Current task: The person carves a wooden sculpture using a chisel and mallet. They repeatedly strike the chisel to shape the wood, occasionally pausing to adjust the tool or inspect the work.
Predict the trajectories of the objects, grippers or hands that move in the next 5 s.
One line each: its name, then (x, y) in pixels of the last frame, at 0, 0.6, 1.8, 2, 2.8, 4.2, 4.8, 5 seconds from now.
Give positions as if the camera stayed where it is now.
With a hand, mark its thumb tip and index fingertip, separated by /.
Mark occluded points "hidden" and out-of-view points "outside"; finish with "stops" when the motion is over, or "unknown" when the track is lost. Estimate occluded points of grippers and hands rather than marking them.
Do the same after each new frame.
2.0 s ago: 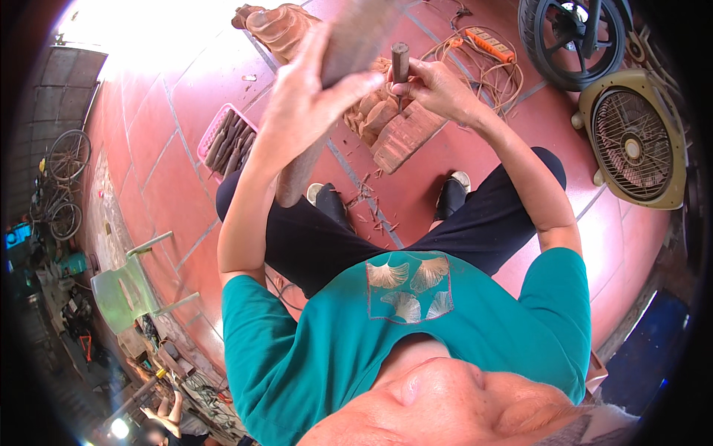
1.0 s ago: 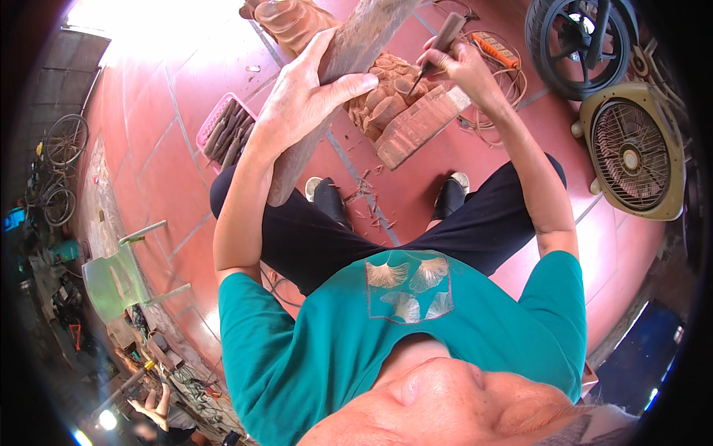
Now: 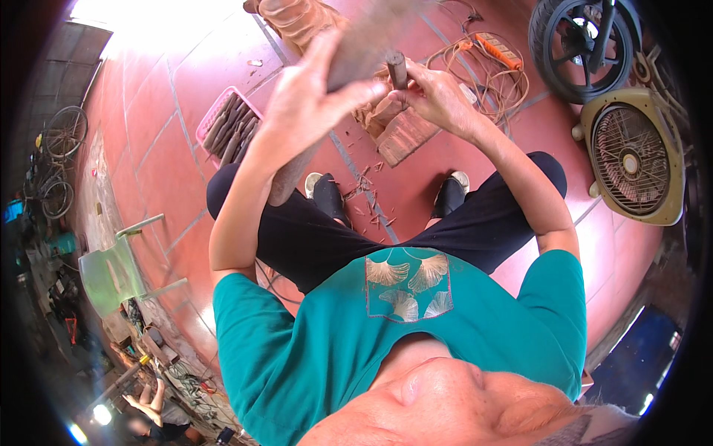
long flat wooden mallet: (340, 78) (315, 85) (290, 100) (266, 99) (300, 98) (343, 80) (327, 91) (314, 111)
wooden-handled chisel: (399, 79) (402, 72) (387, 85) (396, 80) (390, 84) (402, 78) (415, 62) (408, 62)
left hand: (379, 87)/(348, 34) (355, 81)/(332, 59) (333, 111)/(299, 59) (308, 95)/(273, 48) (347, 109)/(303, 54) (377, 107)/(342, 51) (352, 104)/(328, 59) (339, 110)/(327, 83)
right hand: (391, 94)/(401, 78) (389, 88)/(400, 72) (386, 101)/(389, 86) (390, 96)/(396, 82) (390, 102)/(392, 83) (401, 92)/(402, 79) (409, 77)/(413, 67) (404, 79)/(407, 70)

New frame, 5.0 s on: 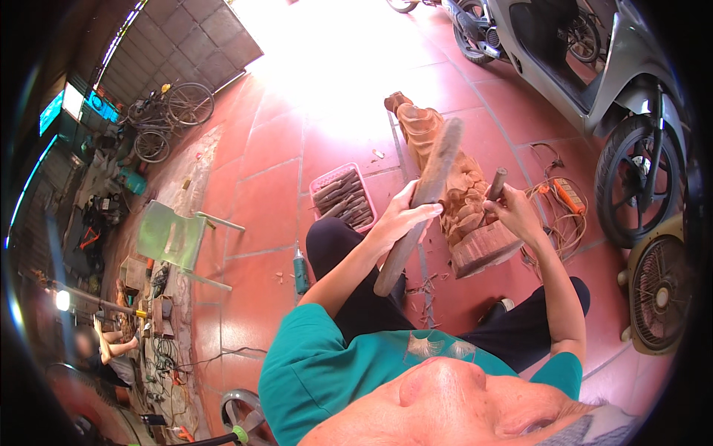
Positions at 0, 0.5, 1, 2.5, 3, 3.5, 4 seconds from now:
long flat wooden mallet: (423, 203) (412, 255) (409, 254) (393, 235) (374, 231) (385, 241) (387, 231)
wooden-handled chisel: (494, 192) (478, 196) (472, 193) (441, 213) (436, 218) (450, 201) (450, 209)
left hand: (440, 208)/(437, 188) (423, 245)/(426, 243) (416, 243)/(414, 244) (408, 248)/(398, 239) (390, 249)/(380, 238) (397, 249)/(394, 245) (400, 247)/(394, 235)
right hand: (487, 204)/(491, 198) (472, 209)/(476, 198) (467, 206)/(470, 195) (443, 227)/(446, 214) (445, 231)/(444, 217) (451, 219)/(455, 206) (452, 222)/(455, 210)

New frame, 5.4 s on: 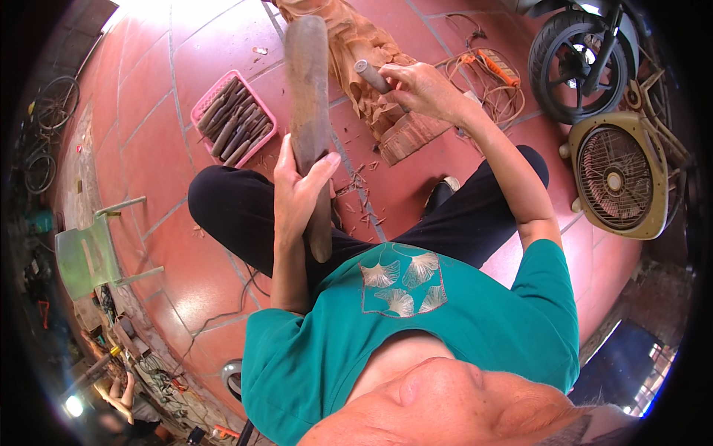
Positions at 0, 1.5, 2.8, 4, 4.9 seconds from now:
long flat wooden mallet: (311, 134) (331, 134) (342, 131) stops
wooden-handled chisel: (378, 81) (440, 72) (448, 91) (456, 76) (451, 70)
left hand: (336, 156)/(322, 140) (351, 148)/(338, 137) (362, 146)/(347, 139) stops
right hand: (383, 99)/(387, 84) (427, 78)/(431, 72) (436, 95)/(440, 94) (442, 79)/(445, 74) (437, 75)/(449, 71)

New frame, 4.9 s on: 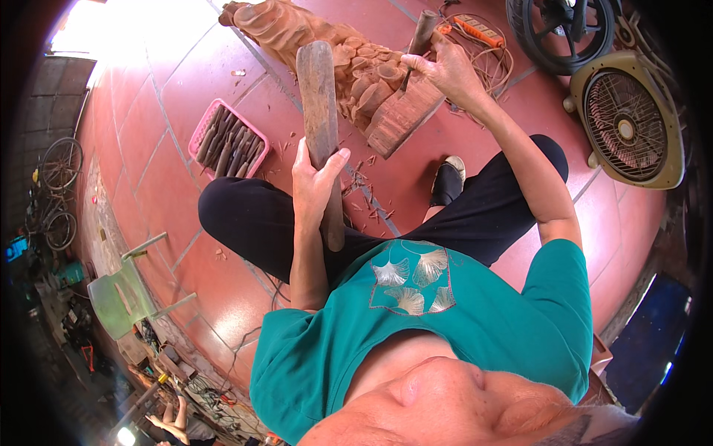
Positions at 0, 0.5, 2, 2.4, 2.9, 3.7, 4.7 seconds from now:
long flat wooden mallet: (322, 142) (322, 139) (351, 8) (373, 41) (364, 40) (362, 27) (355, 17)
left hand: (345, 149)/(330, 143) (344, 150)/(330, 143) (405, 21)/outside (413, 49)/outside (408, 35)/outside (420, 11)/outside (415, 21)/outside

